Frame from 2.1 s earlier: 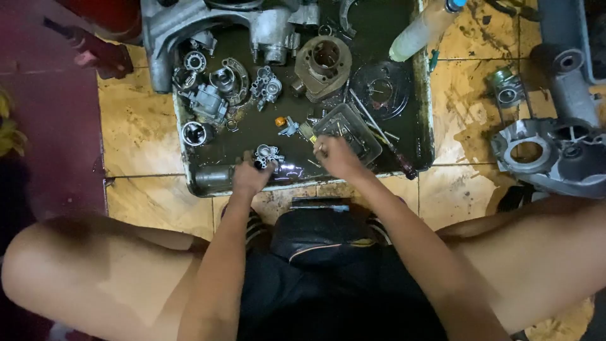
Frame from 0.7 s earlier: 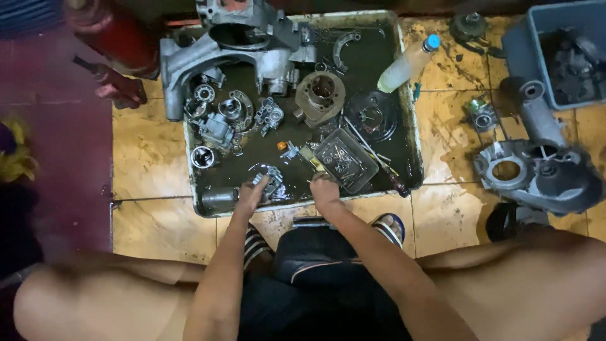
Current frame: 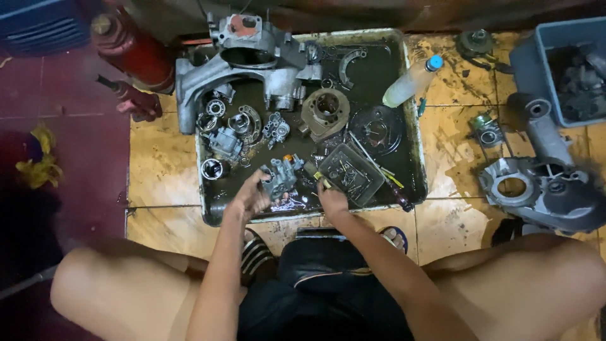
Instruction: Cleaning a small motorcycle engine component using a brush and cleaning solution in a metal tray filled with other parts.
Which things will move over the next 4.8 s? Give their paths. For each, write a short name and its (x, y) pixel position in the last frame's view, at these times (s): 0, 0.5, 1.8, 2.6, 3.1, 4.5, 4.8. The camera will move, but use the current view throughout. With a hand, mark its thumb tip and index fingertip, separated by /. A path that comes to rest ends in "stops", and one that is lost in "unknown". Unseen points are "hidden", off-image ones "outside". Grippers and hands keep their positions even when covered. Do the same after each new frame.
small grey metal carburetor body: (280, 178) (274, 162) (263, 133) (264, 109) (268, 110) (296, 116) (292, 120)
yellow paintbrush with black handle tip: (323, 181) (323, 181) (334, 129) (328, 124) (338, 113) (358, 89) (357, 88)
left hand: (272, 169)/(279, 179) (264, 147)/(268, 150) (232, 113)/(261, 123) (243, 95)/(267, 85) (242, 96)/(270, 85) (281, 84)/(309, 96) (282, 91)/(303, 99)
right hand: (332, 210)/(322, 183) (333, 205)/(326, 184) (342, 136)/(343, 131) (345, 111)/(348, 110) (346, 126)/(342, 113) (375, 82)/(367, 85) (369, 83)/(363, 86)

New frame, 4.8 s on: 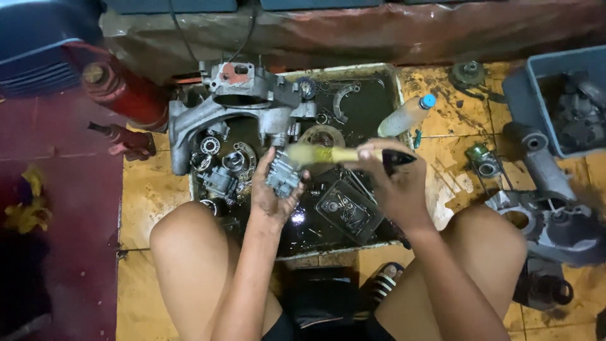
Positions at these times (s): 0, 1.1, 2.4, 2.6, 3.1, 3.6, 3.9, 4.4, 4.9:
small grey metal carburetor body: (283, 175) (279, 172) (255, 173) (255, 171) (262, 170) stops
yellow paintbrush with black handle tip: (347, 154) (314, 188) (290, 209) (281, 215) (281, 207) (285, 210) (288, 207) (287, 210) (281, 219)
left hand: (272, 147)/(294, 153) (267, 153)/(276, 160) (238, 159)/(237, 159) (236, 159)/(233, 173) (241, 162)/(243, 162) (254, 157)/(243, 155) (256, 159)/(243, 155) (253, 155)/(249, 153) (237, 148)/(236, 160)
right hand: (360, 150)/(354, 152) (322, 201)/(318, 195) (294, 226)/(290, 223) (281, 230)/(277, 227) (281, 224)/(278, 218) (283, 235)/(285, 224) (284, 225)/(285, 216) (284, 229)/(285, 221) (280, 238)/(280, 230)

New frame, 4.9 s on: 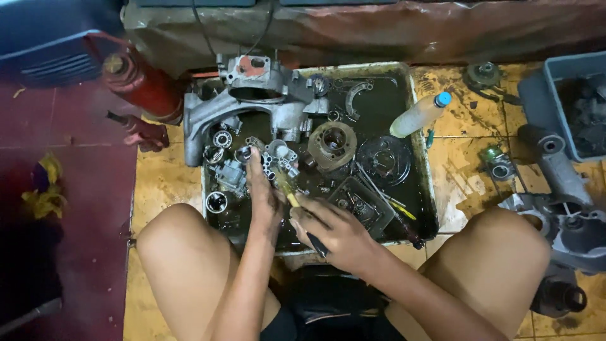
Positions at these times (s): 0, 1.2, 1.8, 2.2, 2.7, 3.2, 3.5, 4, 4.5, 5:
small grey metal carburetor body: (278, 160) (257, 160) (258, 160) (268, 160) (270, 161) (271, 160) (270, 160) (274, 159) stops
yellow paintbrush with black handle tip: (296, 207) (303, 239) (301, 201) stops
left hand: (256, 133)/(251, 148) (224, 149)/(249, 145) (231, 149)/(257, 148) (244, 150)/(270, 151) (245, 150)/(271, 150) (244, 148)/(272, 149) (243, 148)/(268, 151) (246, 145)/(270, 148) (244, 140)/(260, 145) (257, 134)/(253, 150)
right hand: (295, 225)/(294, 217) (306, 254)/(299, 243) (310, 218)/(295, 205) (309, 216)/(300, 209) (310, 218)/(301, 213) (311, 217)/(304, 215) (311, 216)/(304, 210) (308, 217)/(297, 207) (305, 219)/(301, 210) (305, 219)/(301, 210)

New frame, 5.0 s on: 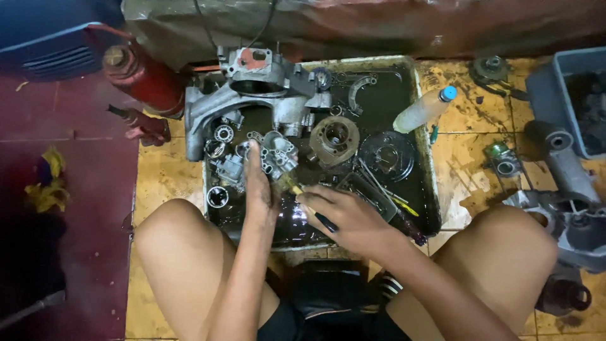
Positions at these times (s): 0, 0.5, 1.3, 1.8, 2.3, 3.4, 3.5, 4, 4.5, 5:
small grey metal carburetor body: (277, 155) (269, 153) (267, 163) (267, 163) (288, 167) (291, 171) (289, 169) (294, 172) stops
yellow paintbrush with black handle tip: (303, 198) (307, 200) (299, 224) (318, 192) (321, 193) (342, 176) (327, 188) (331, 195) (341, 181) (360, 167)
left hand: (257, 129)/(255, 145) (248, 138)/(243, 138) (237, 144)/(242, 148) (220, 147)/(252, 138) (253, 156)/(276, 153) (265, 153)/(285, 150) (259, 155)/(277, 150) (270, 152)/(284, 150) (271, 146)/(298, 147) (275, 150)/(287, 150)
right hand: (306, 215)/(302, 207) (314, 221)/(298, 211) (291, 229)/(297, 227) (322, 206)/(310, 198) (324, 207)/(312, 198) (340, 190)/(327, 179) (332, 204)/(318, 197) (330, 208)/(314, 195) (341, 188)/(330, 182) (363, 164)/(356, 163)

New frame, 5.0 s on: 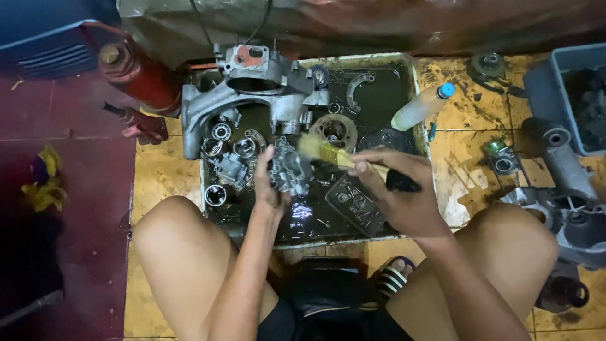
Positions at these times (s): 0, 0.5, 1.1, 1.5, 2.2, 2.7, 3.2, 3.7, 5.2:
small grey metal carburetor body: (290, 170) (289, 167) (289, 167) (277, 164) (275, 163) (282, 166) (279, 163) (278, 155) (275, 151)
yellow paintbrush with black handle tip: (355, 163) (369, 156) (353, 166) (353, 165) (339, 161) (341, 163) (341, 182) (347, 176) (333, 184)
left hand: (271, 148)/(284, 148) (260, 136)/(299, 140) (271, 135)/(310, 136) (245, 140)/(288, 139) (255, 143)/(277, 148) (263, 149)/(287, 150) (256, 151)/(279, 156) (255, 137)/(272, 144) (248, 136)/(283, 127)
right hand: (358, 161)/(351, 160) (375, 155)/(365, 155) (359, 162)/(351, 164) (353, 164)/(345, 164) (344, 164)/(336, 161) (340, 165)/(335, 166) (347, 195)/(339, 183) (348, 181)/(338, 172) (341, 203)/(335, 195)

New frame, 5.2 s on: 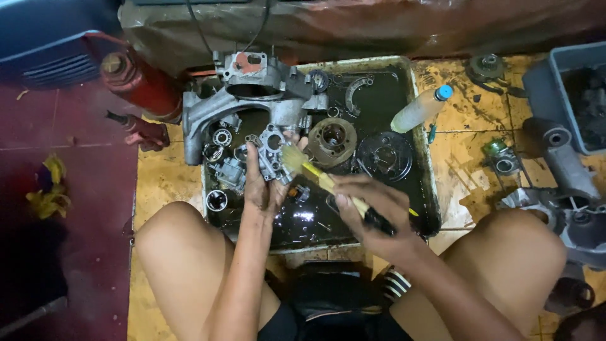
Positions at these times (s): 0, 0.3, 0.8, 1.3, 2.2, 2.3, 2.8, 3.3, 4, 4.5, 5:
small grey metal carburetor body: (276, 154) (278, 157) (278, 164) (280, 165) (297, 175) (298, 179) (302, 175) (305, 173) (311, 177) stops
yellow paintbrush with black handle tip: (333, 187) (346, 169) (339, 168) (356, 166) (353, 154) (344, 165) (354, 156) (384, 147) (371, 161) (356, 176) (354, 188)
left hand: (249, 140)/(284, 130) (247, 137)/(284, 133) (254, 142)/(286, 144) (253, 137)/(289, 144) (277, 138)/(298, 151) (282, 142)/(300, 154) (299, 149)/(298, 156) (329, 186)/(292, 156) (334, 188)/(299, 174) (335, 191)/(302, 176) (337, 195)/(302, 177)
right hand: (341, 206)/(335, 198) (352, 170)/(347, 171) (340, 172)/(334, 169) (360, 166)/(352, 168) (357, 154)/(350, 157) (346, 165)/(341, 164) (361, 156)/(352, 155) (387, 147)/(381, 146) (362, 162)/(361, 159) (347, 171)/(339, 175) (344, 184)/(344, 186)

